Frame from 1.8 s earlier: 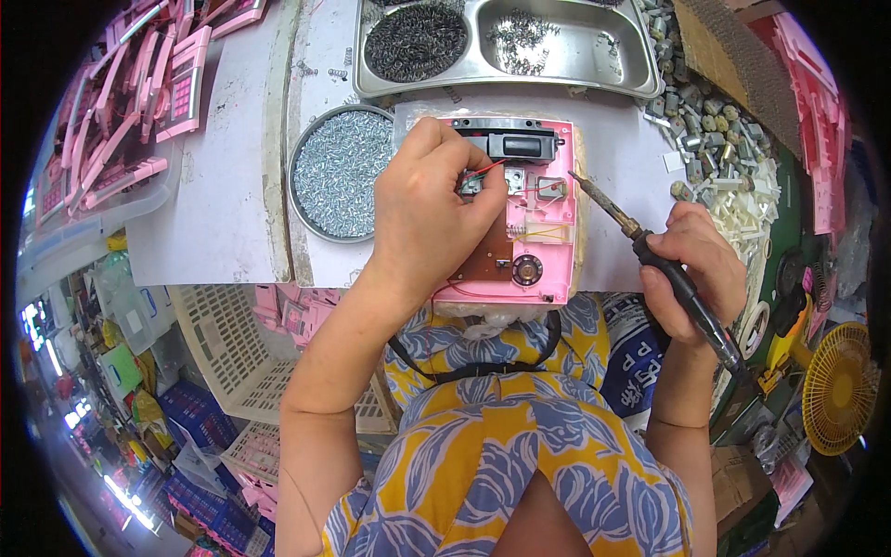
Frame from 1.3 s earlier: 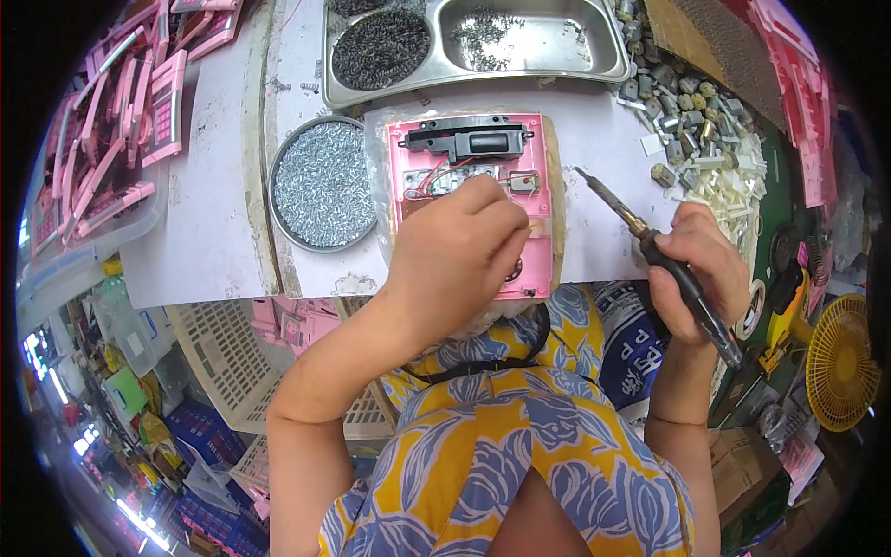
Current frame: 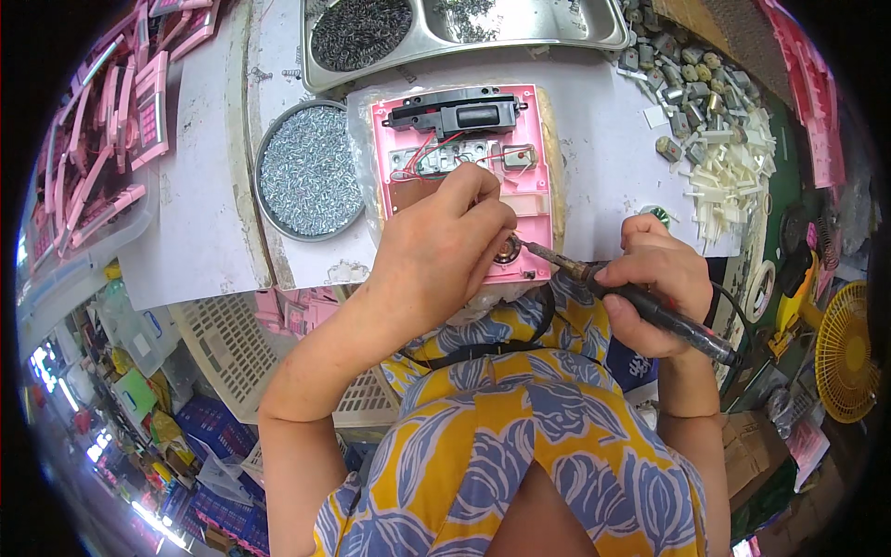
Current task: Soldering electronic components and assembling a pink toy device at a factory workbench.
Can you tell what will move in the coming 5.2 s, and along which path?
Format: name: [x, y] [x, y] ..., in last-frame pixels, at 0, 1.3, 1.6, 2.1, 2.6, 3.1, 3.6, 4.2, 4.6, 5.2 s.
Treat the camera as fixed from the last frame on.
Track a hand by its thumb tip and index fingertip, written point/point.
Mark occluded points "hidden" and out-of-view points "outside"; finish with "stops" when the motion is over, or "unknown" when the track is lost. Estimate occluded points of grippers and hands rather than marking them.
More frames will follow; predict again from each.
black soldering iron: [638, 298] [639, 303] [661, 302] [687, 280] [776, 296] [824, 340] hidden hidden hidden hidden
left hand: [497, 231]/[504, 221] [484, 253]/[509, 233] [482, 256]/[509, 235] [491, 157]/[481, 145] [474, 156]/[471, 145] [457, 165]/[487, 142] [461, 192]/[482, 156] [465, 194]/[498, 160] [479, 205]/[517, 158] [474, 201]/[509, 157]
right hand: [606, 298]/[607, 277] [608, 303]/[607, 282] [636, 307]/[640, 277] [669, 285]/[675, 250] [776, 293]/[780, 267] [832, 309]/[834, 307] [639, 230]/[646, 211] [544, 151]/[557, 159] [549, 151]/[547, 158] [540, 159]/[559, 161]

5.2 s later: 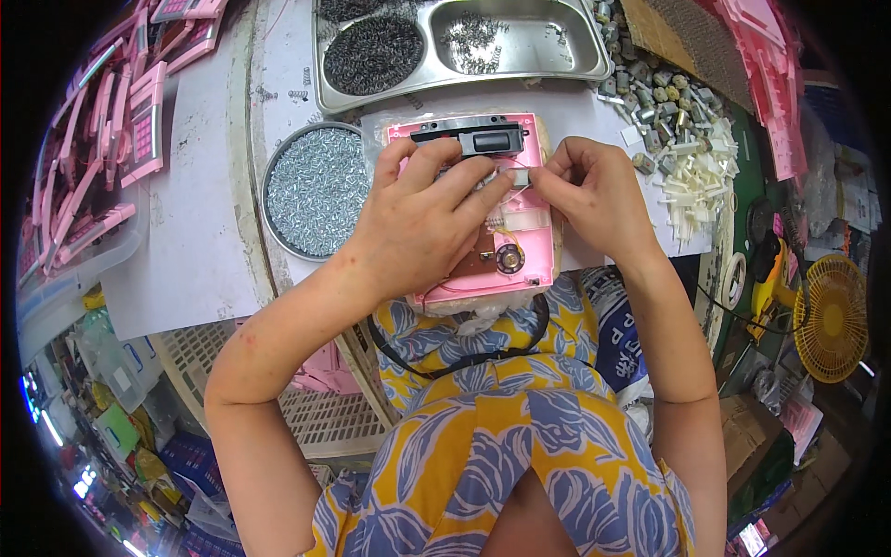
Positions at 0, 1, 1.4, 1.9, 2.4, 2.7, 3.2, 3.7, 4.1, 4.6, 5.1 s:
pink plastic back cover: hidden hidden outside outside [733, 43] [572, 149] [526, 172] [471, 202] [517, 202] [471, 208] [465, 210]
left hand: [477, 219]/[509, 179] [453, 270]/[500, 192] [439, 278]/[484, 203] [449, 253]/[486, 190] [644, 60]/[638, 75] [502, 135]/[528, 99] [437, 155]/[476, 125] [413, 243]/[418, 149] [482, 207]/[399, 112] [421, 248]/[386, 199] [332, 209]/[316, 197]
right hand: [533, 180]/[549, 181] outside unknown

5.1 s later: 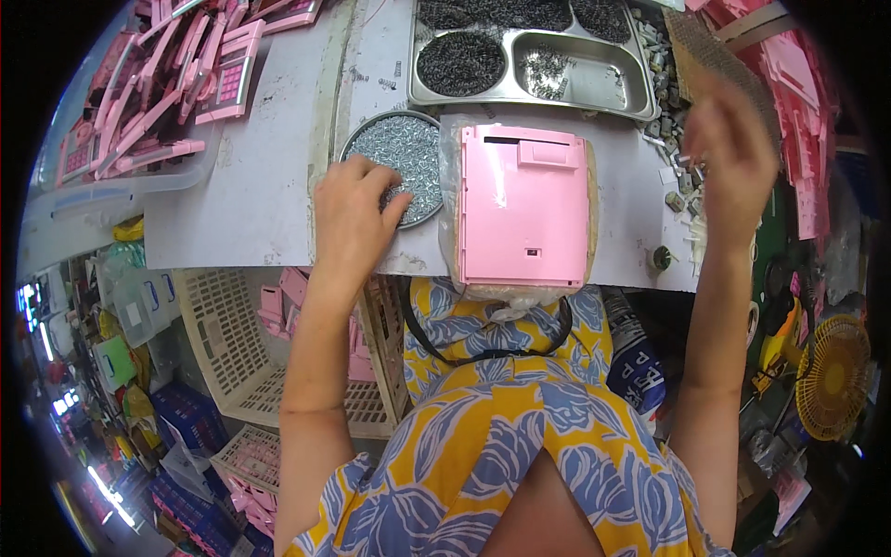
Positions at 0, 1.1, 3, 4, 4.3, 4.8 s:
gray electric screwdriver: hidden [737, 283] [751, 301] [723, 234] [769, 257] [753, 148]
left hand: [404, 185]/[391, 172] [543, 287]/[531, 279] [525, 242]/[515, 203] [438, 174]/[436, 169] [563, 246]/[564, 237] [533, 204]/[520, 205]
right hand: [684, 108]/[682, 71] [662, 307]/[685, 207] [702, 332]/[716, 250] [611, 206]/[635, 177] [743, 271]/[745, 195] [681, 120]/[689, 85]

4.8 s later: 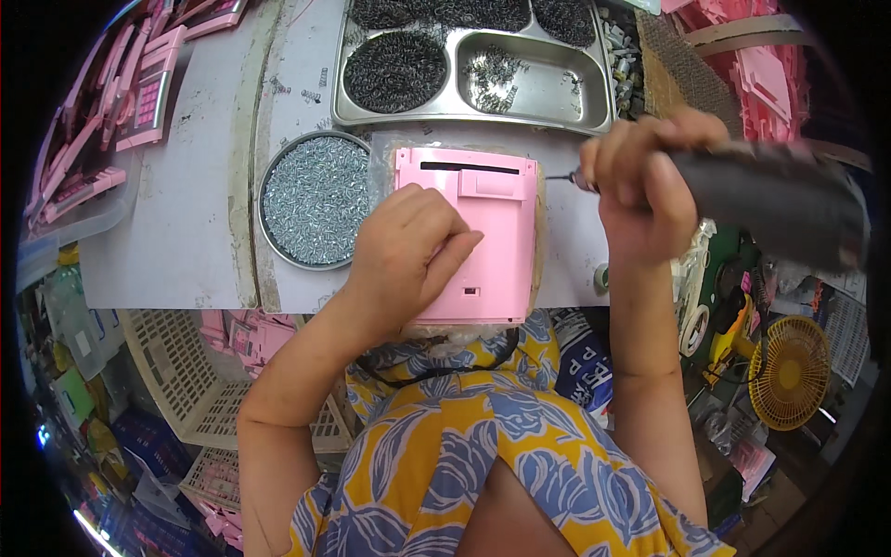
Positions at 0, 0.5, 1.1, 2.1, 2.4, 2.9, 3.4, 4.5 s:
gray electric screwdriver: [731, 192] [690, 141] [615, 225] [412, 175] [391, 234] [478, 170] [383, 288] [501, 384]
left hand: [470, 236]/[455, 240] [467, 247]/[451, 244] [449, 246]/[444, 226] [401, 245]/[394, 228] [409, 256]/[399, 244] [342, 195]/[329, 201] [397, 258]/[387, 251] [486, 182]/[477, 152]
right hand: [655, 165]/[670, 120] [571, 130]/[584, 104] [561, 260]/[548, 137] [409, 228]/[382, 110] [366, 280]/[374, 158] [350, 219]/[383, 172] [339, 298]/[349, 185] [399, 395]/[388, 351]

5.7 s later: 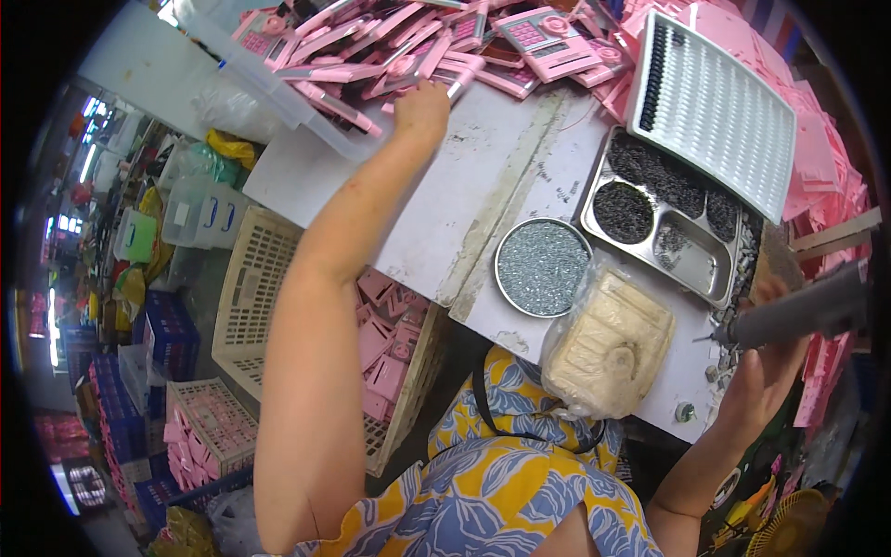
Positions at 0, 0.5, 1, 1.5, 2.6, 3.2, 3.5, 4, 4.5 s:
pink toy panel with circuit board: [445, 81] [644, 272] [619, 342] [644, 341] stops
left hand: [446, 106]/[430, 89] [563, 246]/[572, 254] [567, 355]/[584, 313] [619, 387]/[640, 351] [556, 415]/[545, 411] [577, 381]/[570, 373] [564, 417]/[557, 418] [575, 386]/[583, 375] [574, 394]/[583, 384]
right hand: [755, 347]/[813, 302] [685, 329]/[655, 276] [651, 349]/[657, 366] [653, 417]/[686, 367] [584, 388]/[594, 379] [580, 389]/[592, 382] [580, 388]/[593, 382] [599, 395]/[611, 378] [692, 51]/[688, 46]

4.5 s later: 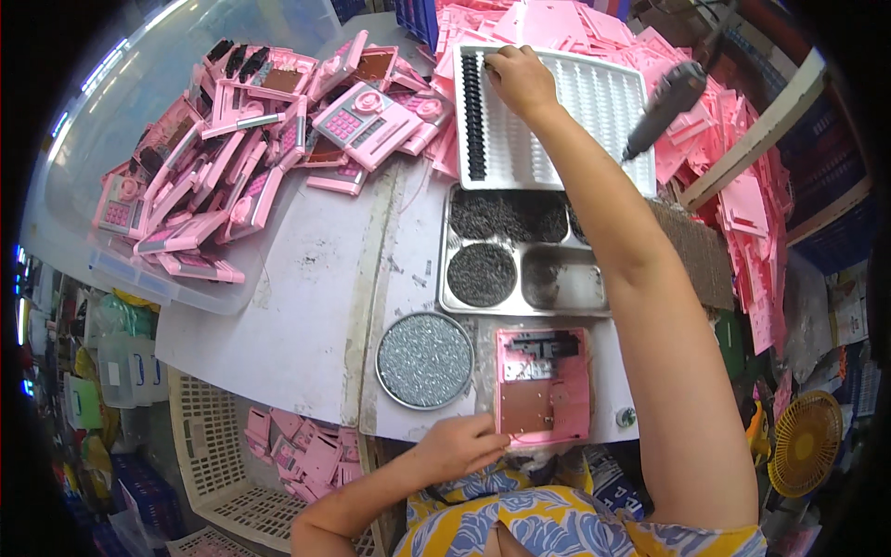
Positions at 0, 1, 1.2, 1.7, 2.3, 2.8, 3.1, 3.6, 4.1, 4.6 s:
white plastic latch pin: hidden hidden hidden hidden hidden [691, 356] [648, 384] [571, 292] [558, 284] [563, 293]
left hand: [501, 455]/[505, 443] [498, 452]/[503, 439] [493, 449]/[498, 436] [487, 450]/[493, 436] [497, 385]/[499, 371] [570, 259]/[569, 248] [543, 240]/[540, 226] [553, 276]/[554, 267] [550, 279]/[522, 314] [554, 295]/[536, 306]
right hand: [494, 68]/[489, 64] [570, 412]/[571, 400] [565, 420]/[569, 409] [555, 427]/[563, 416] [673, 361]/[675, 349] [682, 362]/[686, 354] [642, 392]/[648, 372] [576, 282]/[559, 294] [563, 309]/[573, 298] [567, 317]/[576, 308]

